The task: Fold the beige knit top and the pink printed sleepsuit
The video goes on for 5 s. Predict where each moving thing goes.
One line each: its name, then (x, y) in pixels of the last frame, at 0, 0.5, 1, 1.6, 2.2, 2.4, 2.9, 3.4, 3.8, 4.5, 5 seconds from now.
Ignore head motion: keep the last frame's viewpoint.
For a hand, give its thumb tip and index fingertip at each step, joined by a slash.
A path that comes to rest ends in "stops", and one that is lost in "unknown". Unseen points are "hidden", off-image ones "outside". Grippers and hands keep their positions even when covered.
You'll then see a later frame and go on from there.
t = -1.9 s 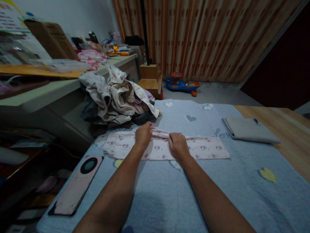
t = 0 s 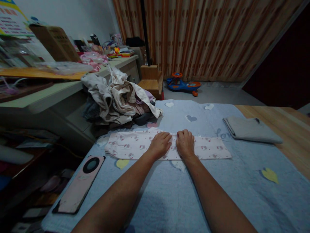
left hand: (170, 143)/(173, 137) (173, 146)/(172, 135) (173, 146)/(172, 135) (174, 146)/(176, 137) (163, 135)/(164, 129) (151, 130)/(150, 124) (151, 132)/(152, 129) (150, 130)/(151, 130) (152, 130)/(152, 130) (158, 132)/(160, 129) (168, 144)/(170, 137)
right hand: (178, 137)/(177, 135) (178, 137)/(178, 136) (179, 142)/(178, 140) (177, 144)/(176, 135) stops

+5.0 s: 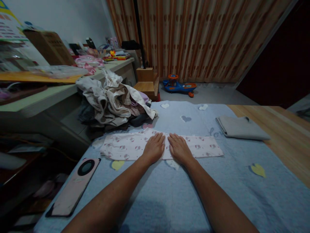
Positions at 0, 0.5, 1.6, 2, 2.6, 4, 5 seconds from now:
left hand: (164, 144)/(165, 137) (155, 146)/(151, 134) (146, 142)/(134, 133) (141, 141)/(131, 134) (134, 139)/(123, 134) (172, 149)/(172, 139) (172, 149)/(172, 139)
right hand: (171, 146)/(167, 138) (171, 145)/(167, 138) (171, 146)/(168, 138) (171, 146)/(168, 138) (172, 146)/(168, 138) (175, 142)/(172, 140) (183, 146)/(184, 139)

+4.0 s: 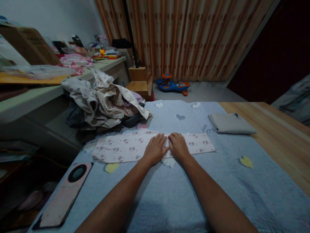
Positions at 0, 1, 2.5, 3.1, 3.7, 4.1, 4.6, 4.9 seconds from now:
left hand: (167, 148)/(167, 138) (167, 148)/(166, 138) (167, 149)/(166, 139) (166, 148)/(166, 139) (164, 146)/(161, 136) (159, 143)/(158, 135) (159, 143)/(158, 135) (159, 144)/(154, 134)
right hand: (170, 141)/(167, 139) (178, 145)/(179, 138) (188, 141)/(192, 135) (189, 141)/(193, 134) (182, 144)/(183, 136) (178, 143)/(178, 135) (163, 141)/(160, 138) (163, 142)/(159, 137)

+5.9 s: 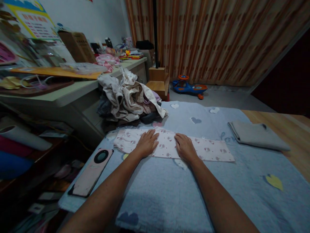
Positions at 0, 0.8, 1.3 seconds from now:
left hand: (157, 142)/(158, 135) (139, 135)/(140, 133) (138, 140)/(138, 134)

